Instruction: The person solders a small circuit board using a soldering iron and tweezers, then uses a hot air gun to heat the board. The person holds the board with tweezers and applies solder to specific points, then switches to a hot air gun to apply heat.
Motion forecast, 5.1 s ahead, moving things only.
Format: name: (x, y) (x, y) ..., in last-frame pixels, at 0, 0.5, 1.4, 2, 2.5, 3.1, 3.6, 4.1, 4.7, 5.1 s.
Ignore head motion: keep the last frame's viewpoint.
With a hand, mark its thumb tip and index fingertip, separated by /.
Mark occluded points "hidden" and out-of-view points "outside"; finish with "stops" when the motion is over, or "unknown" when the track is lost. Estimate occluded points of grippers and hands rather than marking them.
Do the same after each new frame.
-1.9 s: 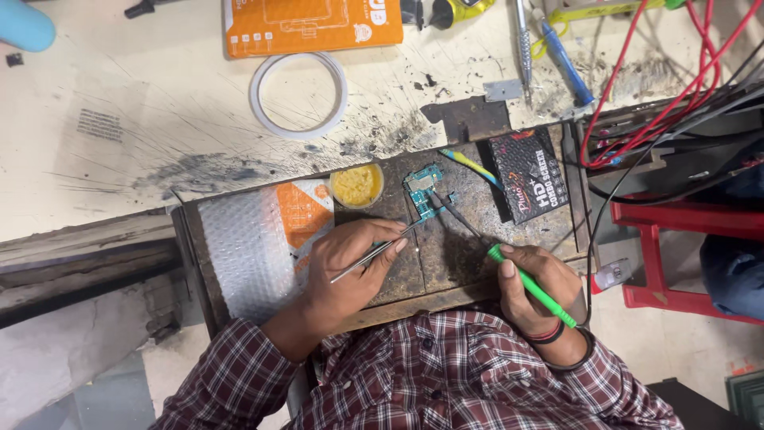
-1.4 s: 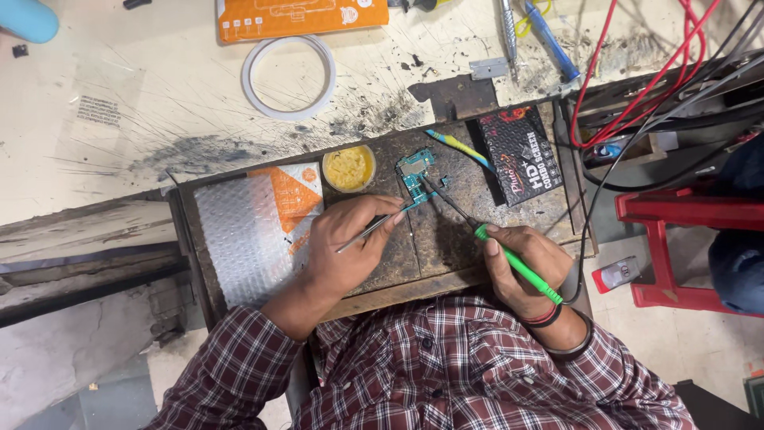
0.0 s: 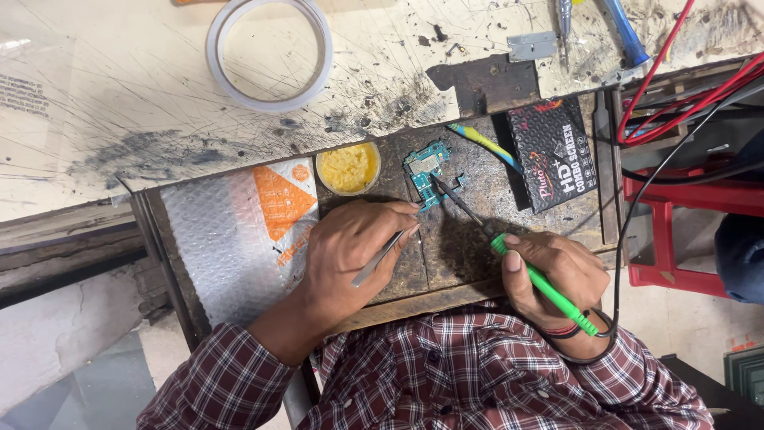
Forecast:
green-handled soldering iron: (507, 248) (507, 250) (522, 249) (546, 250) (551, 253) (577, 253) (573, 251) (558, 282) (540, 291) (532, 277)
metal tweezers: (378, 257) (377, 257) (365, 256) (356, 272) (393, 260) (379, 244) (370, 229) (375, 249) (400, 234) (397, 230)
small teal circuit board: (427, 174) (429, 175) (424, 191) (425, 199) (428, 205) (434, 226) (440, 235) (440, 235) (444, 233) (442, 223)
left hand: (407, 229)/(400, 233) (407, 230)/(398, 235) (407, 229)/(396, 225) (360, 248)/(380, 247) (392, 237)/(377, 234) (377, 237)/(378, 216) (379, 233)/(387, 218) (387, 263)/(395, 247) (405, 240)/(410, 231) (402, 234)/(408, 222)
right hand: (509, 246)/(525, 246) (508, 247)/(525, 250) (527, 243)/(539, 250) (562, 249)/(564, 244) (570, 250)/(567, 244) (602, 259)/(590, 247) (599, 257)/(591, 245) (571, 283)/(568, 276) (544, 285)/(555, 288) (537, 275)/(545, 276)

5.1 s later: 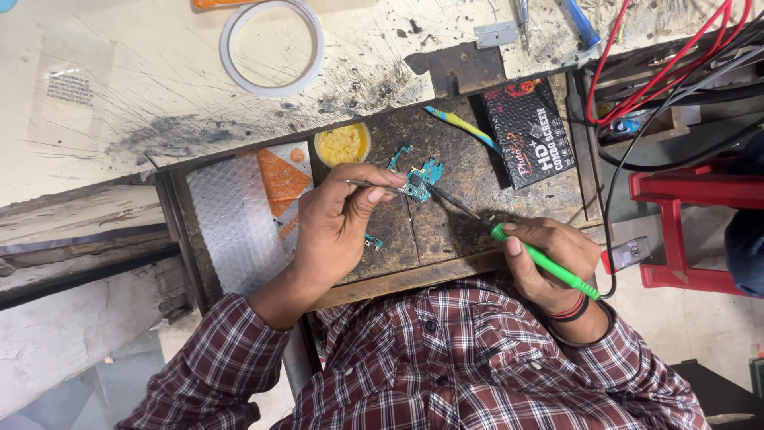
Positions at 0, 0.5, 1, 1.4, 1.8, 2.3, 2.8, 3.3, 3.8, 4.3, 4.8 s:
metal tweezers: (376, 186) (379, 178) (384, 182) (382, 180) (382, 180) (379, 173) stops
left hand: (380, 189)/(386, 180) (390, 183)/(392, 171) (400, 181)/(401, 175) (399, 181)/(399, 177) (397, 181)/(398, 175) (395, 178)/(397, 170) (397, 176)/(399, 168) (395, 181)/(397, 175) (398, 181)/(397, 175) (397, 180)/(396, 175) (396, 180)/(392, 179)
right hand: (508, 233)/(517, 234) (515, 228)/(521, 229) (509, 227)/(515, 225) (510, 226)/(515, 227) (509, 224)/(517, 229) (511, 216)/(515, 220) (506, 217)/(511, 221) (512, 220)/(516, 225) stops

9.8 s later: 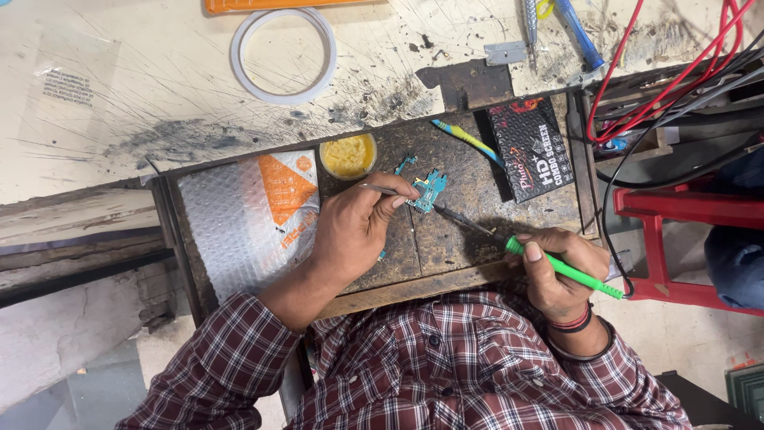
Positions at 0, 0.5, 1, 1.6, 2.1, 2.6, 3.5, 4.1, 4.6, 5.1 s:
green-handled soldering iron: (521, 247) (522, 248) (520, 249) (521, 248) (522, 247) (523, 246) (510, 236) (507, 235) (507, 233) (627, 208)
metal tweezers: (387, 191) (386, 191) (385, 192) (384, 192) (384, 191) (382, 192) (385, 192) (385, 191) (381, 188) (370, 184)
small teal circuit board: (426, 191) (426, 192) (426, 192) (425, 192) (426, 190) (422, 189) (411, 199) stops
right hand: (531, 240)/(529, 243) (533, 243)/(532, 246) (530, 243)/(529, 245) (534, 242)/(530, 245) (534, 239)/(531, 242) (533, 237)/(531, 241) (517, 233)/(518, 230) (515, 233)/(517, 232) (514, 231)/(516, 230) (645, 281)/(611, 241)

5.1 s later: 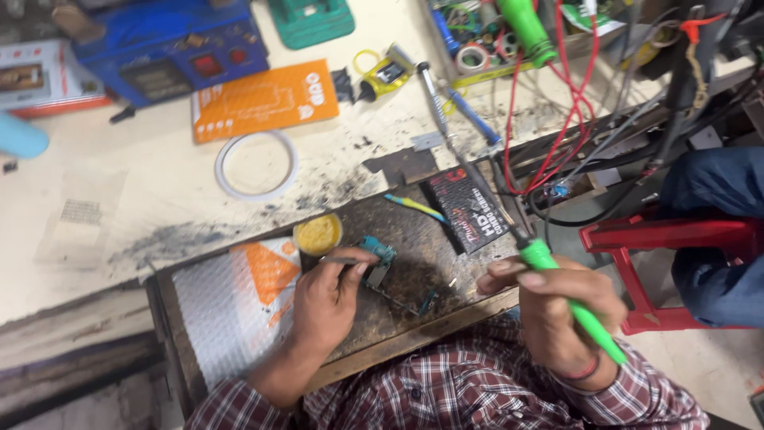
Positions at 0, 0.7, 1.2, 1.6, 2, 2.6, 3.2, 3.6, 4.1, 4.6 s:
green-handled soldering iron: (534, 251) (532, 322) (563, 315) hidden hidden hidden hidden hidden hidden hidden
right hand: (559, 307)/(531, 279) (637, 370)/(588, 358) (628, 351)/(589, 339) outside unknown

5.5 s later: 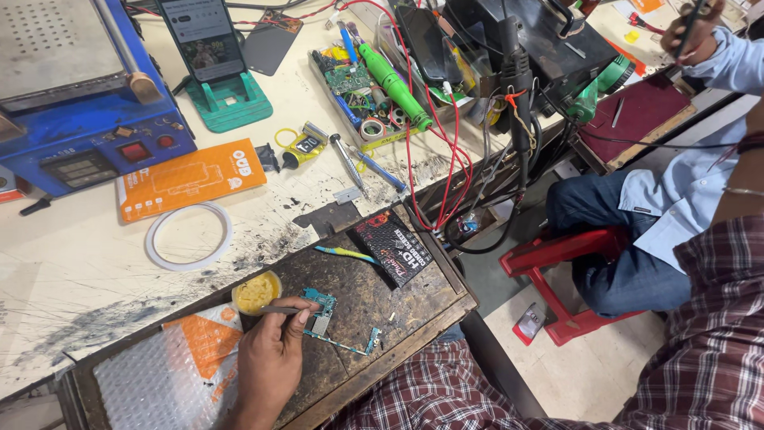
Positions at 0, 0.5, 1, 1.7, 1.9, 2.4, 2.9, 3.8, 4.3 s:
metal tweezers: (284, 309) (284, 309) (284, 305) (291, 304) (286, 304) (287, 303) (289, 306) (265, 335) (265, 338)
blue and yellow toothbrush: (347, 253) (347, 253) (347, 253) (347, 253) (347, 253) (347, 253) (347, 253) (346, 253) (343, 287)
left hand: (306, 311)/(305, 306) (307, 311)/(305, 305) (307, 307)/(307, 302) (310, 306)/(307, 301) (307, 305)/(305, 300) (304, 305)/(302, 299) (306, 309)/(304, 303) (265, 341)/(254, 335) (261, 354)/(251, 338)

